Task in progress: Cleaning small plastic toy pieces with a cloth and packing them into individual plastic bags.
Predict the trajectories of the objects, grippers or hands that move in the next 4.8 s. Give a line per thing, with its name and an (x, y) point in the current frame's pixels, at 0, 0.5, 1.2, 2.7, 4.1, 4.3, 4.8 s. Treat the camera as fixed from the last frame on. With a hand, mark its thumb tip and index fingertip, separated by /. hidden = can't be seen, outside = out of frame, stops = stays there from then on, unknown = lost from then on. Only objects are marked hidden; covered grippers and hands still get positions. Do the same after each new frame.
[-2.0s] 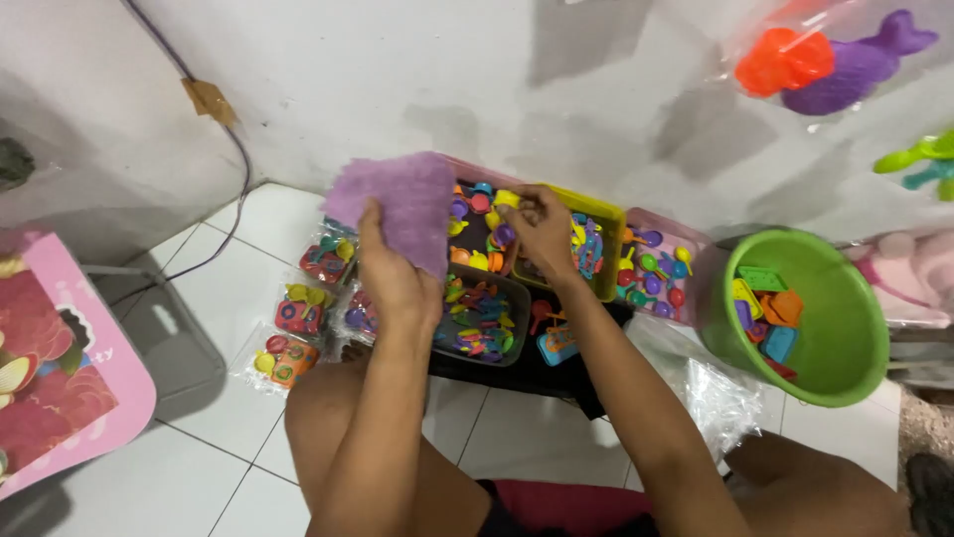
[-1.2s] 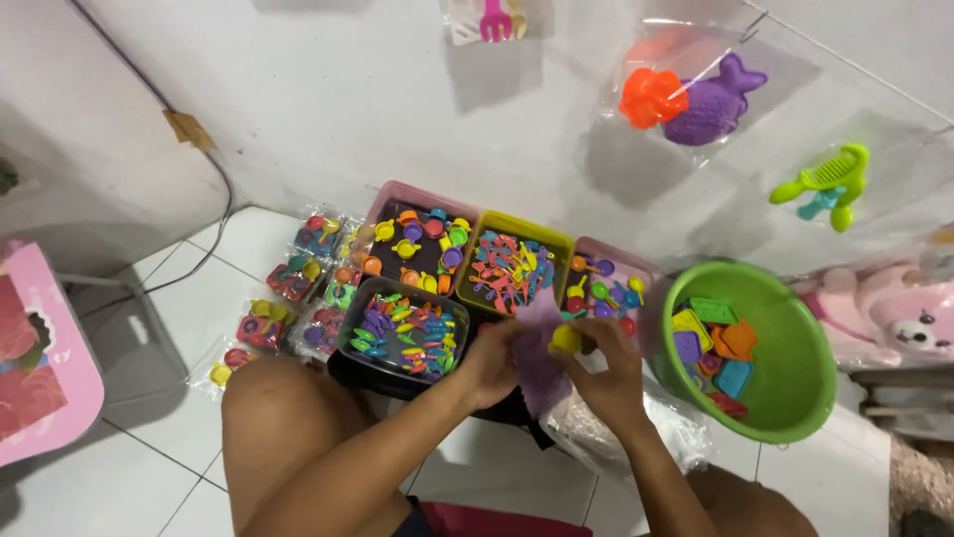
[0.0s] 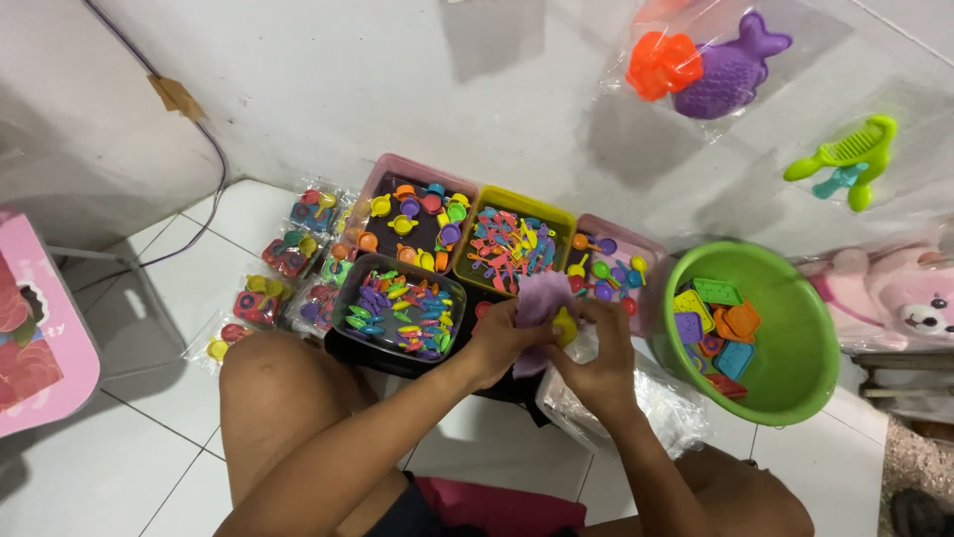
purple cloth: (540, 310) (558, 301) (551, 294) (563, 298) (543, 329) stops
yellow toy teapot: (563, 325) (561, 316) (543, 312) (541, 284) (542, 312) stops
left hand: (561, 329)/(552, 319) (555, 313)/(529, 271) (539, 296)/(541, 312) (539, 293)/(542, 266) (544, 317)/(552, 303) (548, 316)/(542, 285) (545, 310)/(538, 294)
right hand: (539, 337)/(571, 308) (570, 323)/(587, 320) (535, 340)/(572, 295) (547, 331)/(568, 301) (553, 333)/(567, 304) (550, 335)/(562, 312) (548, 333)/(564, 321)

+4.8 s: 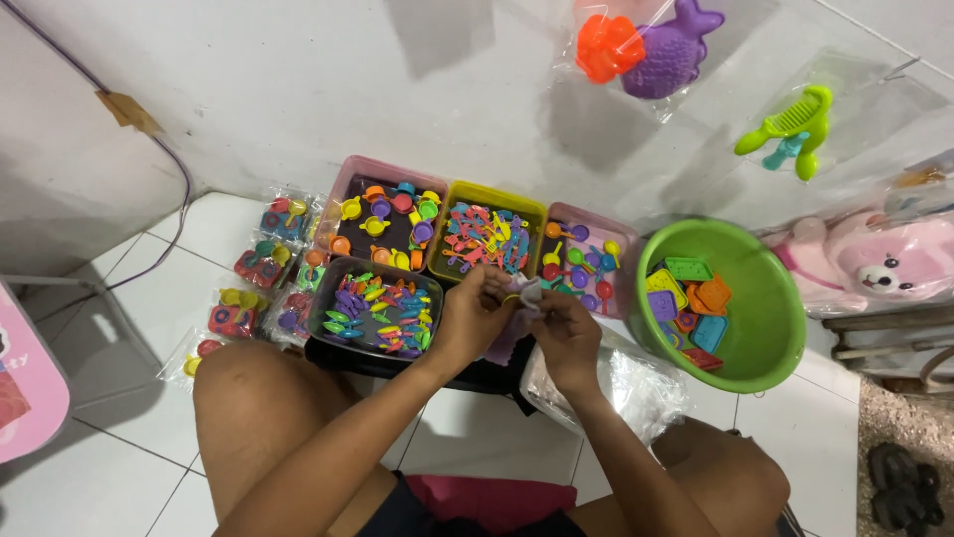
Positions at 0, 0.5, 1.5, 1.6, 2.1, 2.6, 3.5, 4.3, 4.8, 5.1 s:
purple cloth: (516, 316) (526, 319) (531, 311) (540, 296) (552, 293) (540, 311) (546, 296) (531, 308) (602, 301) (596, 328)
yellow toy teapot: (511, 300) (517, 295) (523, 300) (526, 304) (533, 306) (532, 306) (529, 305) (510, 294) (495, 296) (501, 310)
left hand: (516, 296)/(508, 280) (519, 304)/(512, 285) (525, 313)/(530, 285) (531, 322)/(533, 284) (524, 311)/(545, 284) (529, 307)/(533, 302) (535, 318)/(537, 282) (514, 273)/(511, 304) (506, 311)/(496, 286) (511, 323)/(502, 305)
right hand: (522, 318)/(536, 305) (540, 305)/(558, 294) (541, 301)/(550, 285) (545, 298)/(552, 286) (548, 290)/(556, 281) (539, 299)/(552, 288) (541, 293)/(532, 277) (528, 315)/(545, 264) (682, 272)/(646, 248) (618, 297)/(618, 281)

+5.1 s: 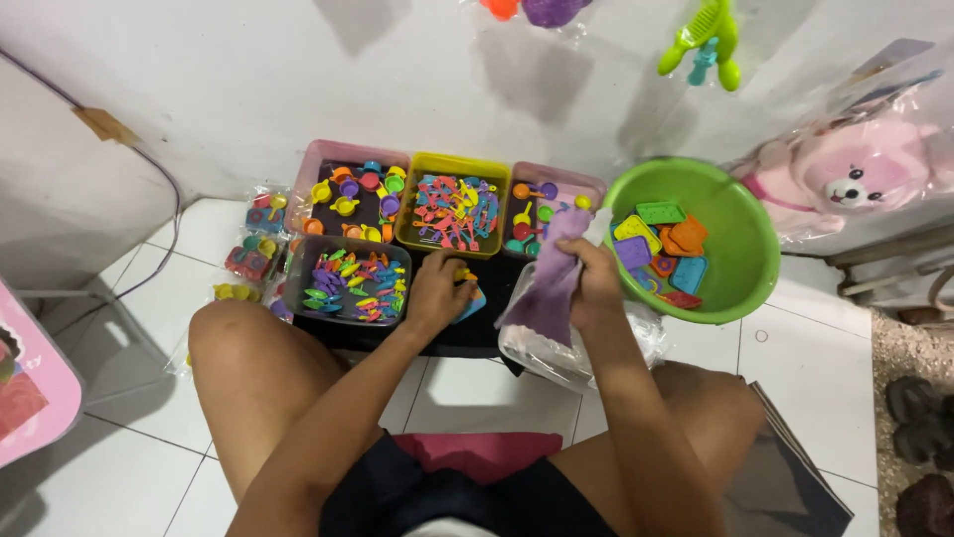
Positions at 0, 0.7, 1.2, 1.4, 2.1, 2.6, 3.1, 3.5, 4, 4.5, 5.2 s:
purple cloth: (552, 277) (477, 292) (259, 127) (236, 122) (186, 121) (219, 136) (453, 267) (461, 316) (459, 343) (464, 345) (458, 351)
small purple toy piece: hidden hidden hidden hidden hidden (335, 267) (450, 268) (458, 336) (459, 360) stops
left hand: (473, 284)/(462, 268) (426, 235)/(466, 243) (189, 104)/(250, 88) (179, 107)/(235, 92) (125, 103)/(176, 88) (174, 120)/(222, 108) (461, 231)/(483, 253) (452, 315)/(482, 314) (453, 342)/(480, 340) (451, 346)/(479, 342) (447, 339)/(468, 345)
right hand: (567, 244)/(569, 231) (533, 247)/(552, 208) (464, 251)/(445, 267) (401, 242)/(419, 256) (317, 301)/(293, 291) (341, 268)/(340, 256) (453, 264)/(449, 267) (470, 353)/(458, 332) (466, 376)/(453, 361) (476, 367)/(468, 351) (473, 364)/(462, 359)

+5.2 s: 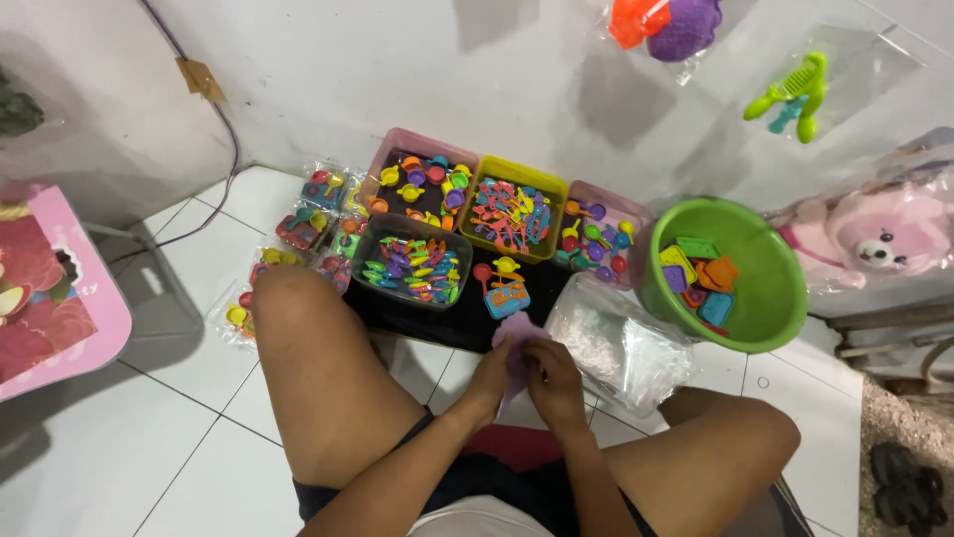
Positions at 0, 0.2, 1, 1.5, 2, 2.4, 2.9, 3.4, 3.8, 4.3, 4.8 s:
purple cloth: (516, 346) (519, 347) (522, 353) (528, 375) (525, 355) (533, 299) (518, 272) (493, 223) (395, 171) (375, 159) (378, 161)
small purple toy piece: (525, 354) (512, 365) (530, 367) (521, 367) (530, 351) (531, 304) (527, 278) (511, 252) (510, 288) (478, 284) (478, 291)
left hand: (511, 332)/(521, 342) (506, 326)/(519, 335) (511, 339)/(517, 350) (515, 332)/(525, 342) (517, 322)/(525, 334) (530, 255)/(548, 273) (520, 238)/(535, 252) (475, 187)/(498, 202) (353, 151)/(388, 138) (331, 136)/(362, 125) (335, 143)/(363, 133)
right hand: (533, 359)/(524, 352) (515, 373)/(506, 366) (533, 372)/(523, 366) (525, 373)/(518, 369) (532, 359)/(526, 355) (533, 311)/(527, 307) (526, 275)/(521, 274) (509, 245)/(505, 246) (503, 290)/(515, 281) (462, 275)/(464, 267) (408, 271)/(401, 255)

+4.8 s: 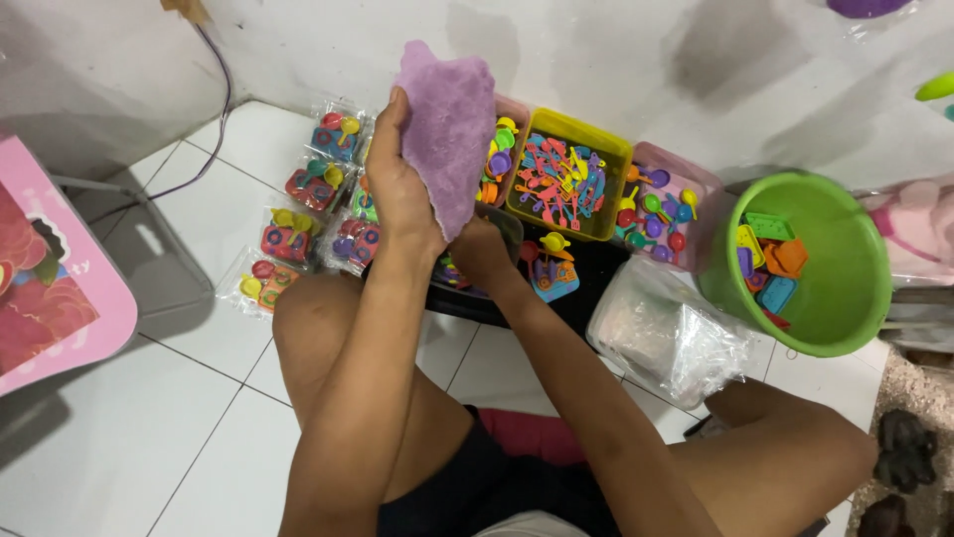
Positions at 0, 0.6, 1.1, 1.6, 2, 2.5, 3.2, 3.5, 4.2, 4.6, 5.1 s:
purple cloth: (449, 128) (459, 131) (461, 128) (455, 126) (566, 223) (596, 282) (607, 288) stops
small green toy piece: hidden hidden hidden hidden (638, 229) (598, 299) (599, 301) (595, 302) (599, 301) (601, 299) (608, 288)
left hand: (392, 103)/(428, 86) (409, 104)/(448, 88) (413, 84)/(435, 86) (415, 81)/(414, 73) (560, 203)/(551, 208) (602, 258)/(604, 278) (607, 242)/(616, 281) (606, 248)/(617, 287) (614, 247)/(625, 288) (607, 249)/(622, 280) (597, 251)/(606, 255)
right hand: (449, 237)/(441, 218) (460, 232)/(454, 218) (461, 229)/(468, 235) (470, 235)/(466, 232) (633, 229)/(643, 223) (604, 310)/(600, 304) (601, 309)/(602, 303) (598, 308)/(599, 305) (603, 306)/(604, 304) (603, 305)/(599, 305) (612, 299)/(606, 298)

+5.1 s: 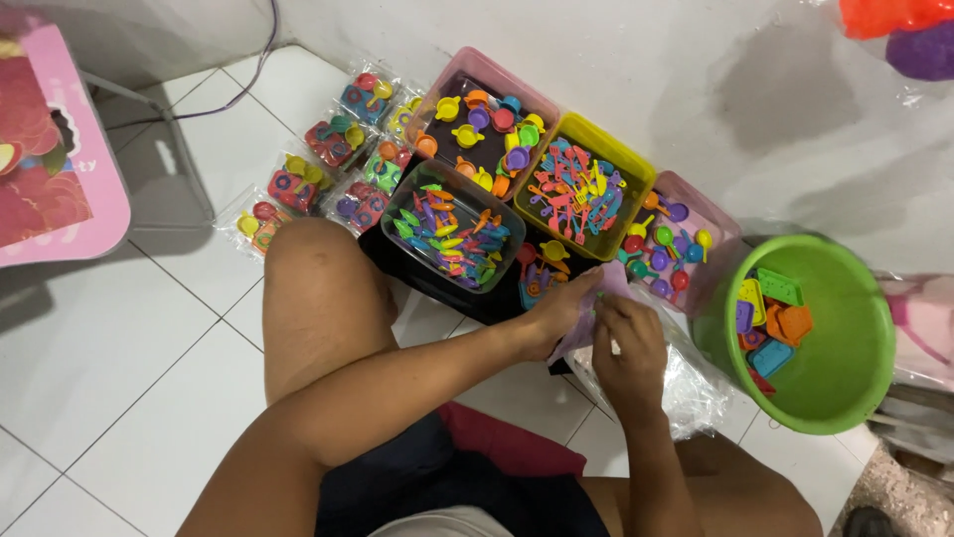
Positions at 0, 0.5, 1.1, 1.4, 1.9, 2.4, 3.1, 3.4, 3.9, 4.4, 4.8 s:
purple cloth: (596, 301) (599, 302) (596, 296) (595, 302) (606, 297) (605, 297) (628, 292) (638, 287) (632, 281) (624, 281) (591, 198)
small green toy piece: (601, 300) (604, 305) (616, 297) (619, 294) (603, 309) (631, 293) (647, 282) (650, 282) (660, 283) (631, 277) (634, 267)
left hand: (599, 261)/(609, 271) (621, 258)/(604, 277) (611, 254)/(611, 277) (610, 262)/(603, 283) (610, 249)/(604, 282) (608, 268)/(633, 275) (626, 254)/(655, 267) (635, 250)/(674, 267) (632, 234)/(664, 256) (637, 236)/(647, 254) (576, 226)/(576, 232)
right hand: (602, 312)/(596, 309) (604, 314)/(595, 314) (612, 307)/(605, 307) (618, 306)/(609, 306) (602, 312)/(596, 310) (633, 301)/(626, 301) (645, 312)/(648, 292) (644, 307)/(648, 292) (658, 297)/(663, 288) (634, 293)/(627, 291) (630, 278)/(635, 271)

